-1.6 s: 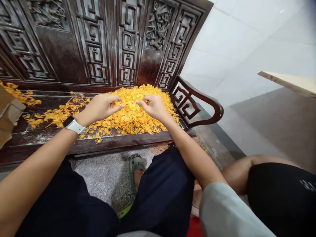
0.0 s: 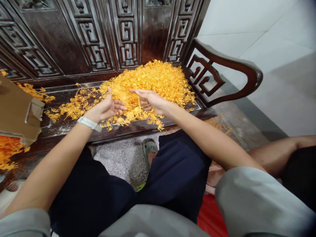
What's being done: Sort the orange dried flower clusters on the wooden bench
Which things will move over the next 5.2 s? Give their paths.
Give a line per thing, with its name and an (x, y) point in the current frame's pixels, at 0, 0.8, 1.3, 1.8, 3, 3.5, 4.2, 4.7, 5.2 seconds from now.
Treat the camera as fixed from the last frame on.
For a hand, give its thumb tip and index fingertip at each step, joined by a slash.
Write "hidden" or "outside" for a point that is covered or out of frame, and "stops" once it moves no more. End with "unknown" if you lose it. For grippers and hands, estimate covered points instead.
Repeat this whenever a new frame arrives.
orange flower sprig: (123, 99) (108, 83) (115, 89) (110, 79) (122, 111) (127, 119) (122, 119) (124, 111) (118, 107)
left hand: (117, 87)/(123, 101) (97, 63)/(119, 81) (123, 89)/(119, 93) (102, 109)/(96, 113) (113, 105)/(107, 112) (119, 107)/(110, 110) (117, 105)/(116, 110) (120, 108)/(120, 109) (116, 98)/(115, 104)
right hand: (134, 94)/(129, 95) (108, 84)/(108, 88) (118, 83)/(120, 82) (117, 69)/(111, 69) (117, 105)/(128, 112) (130, 121)/(130, 120) (127, 126)/(133, 135) (121, 113)/(127, 103) (112, 101)/(119, 107)

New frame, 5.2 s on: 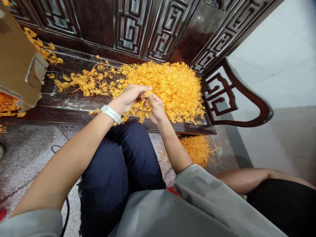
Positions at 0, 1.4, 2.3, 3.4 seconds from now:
orange flower sprig: (147, 99) (146, 112) (140, 102) (139, 76)
left hand: (148, 88)/(145, 95) (148, 92)/(146, 97) (133, 85)/(128, 87) (135, 66)/(128, 77)
right hand: (147, 92)/(145, 99) (145, 113)/(153, 124) (146, 110)/(144, 106) (177, 54)/(176, 55)

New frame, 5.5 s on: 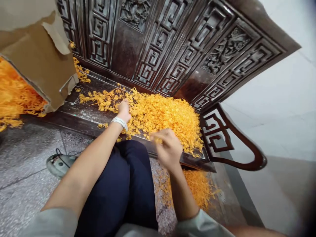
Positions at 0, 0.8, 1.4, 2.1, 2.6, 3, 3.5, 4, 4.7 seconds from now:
orange flower sprig: (129, 112) (143, 114) (147, 111) (144, 108) (134, 107) (150, 112) (133, 111) (148, 114) (150, 114)
left hand: (130, 101)/(126, 101) (142, 104)/(137, 110) (150, 101)/(147, 106) (145, 97)/(143, 100) (135, 95)/(133, 96) (154, 98)/(152, 102) (136, 94)/(133, 100) (150, 97)/(146, 103) (153, 101)/(149, 107)
right hand: (152, 136)/(150, 132) (147, 118)/(148, 131) (160, 102)/(154, 106) (160, 104)/(162, 102) (147, 139)/(141, 141) (160, 111)/(154, 114) (160, 130)/(163, 123) (153, 125)/(151, 131) (147, 120)/(147, 118)

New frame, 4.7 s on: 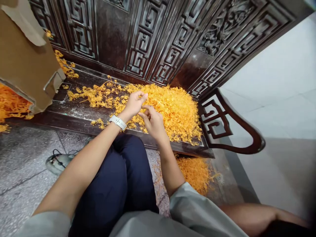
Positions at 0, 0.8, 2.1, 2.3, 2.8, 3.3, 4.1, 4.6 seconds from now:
orange flower sprig: (143, 107) (130, 86) (124, 84) (124, 76) (135, 92) (136, 77) (155, 79) (150, 80)
left hand: (145, 92)/(141, 99) (129, 74)/(131, 84) (111, 75)/(120, 89) (117, 75)/(123, 89) (128, 75)/(128, 85) (133, 68)/(133, 76) (153, 57)/(151, 80) unknown
right hand: (140, 113)/(140, 111) (157, 106)/(154, 110) unknown

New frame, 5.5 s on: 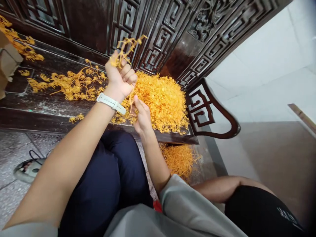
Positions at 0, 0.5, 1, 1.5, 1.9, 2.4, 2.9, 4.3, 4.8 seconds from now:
orange flower sprig: (127, 66) (137, 77) (99, 56) (138, 73) (123, 86) (108, 53) (157, 62) hidden (211, 150)
left hand: (114, 51)/(117, 67) (131, 43)/(129, 71) (94, 49)/(96, 63) (145, 50)/(131, 72) (117, 45)/(120, 67) (97, 26)/(101, 60) (156, 58)/(151, 72) unknown
right hand: (133, 96)/(132, 106) (127, 136)/(134, 153) (134, 231)/(130, 189) (135, 109)/(129, 108) (129, 127)/(133, 142) (121, 167)/(123, 172) (164, 78)/(151, 83) (88, 124)/(89, 124) (159, 153)/(161, 133)

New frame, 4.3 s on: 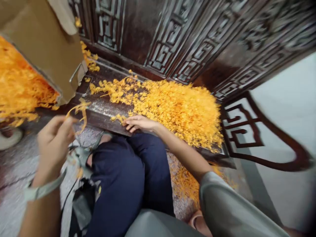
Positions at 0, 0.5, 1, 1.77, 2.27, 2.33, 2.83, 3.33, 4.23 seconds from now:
orange flower sprig: hidden (279, 174) outside hidden hidden hidden hidden hidden hidden
branched orange flower cluster: (115, 90) (115, 90) (115, 90) (115, 90) (117, 89) (118, 89) (122, 87) (187, 39) (192, 59)
right hand: (126, 124)/(125, 124) (208, 163)/(208, 143) outside/(310, 194) (187, 155)/(185, 158) (164, 143)/(162, 147) (161, 142)/(159, 146) (159, 141)/(157, 145) (161, 143)/(163, 147) (173, 101)/(167, 100)

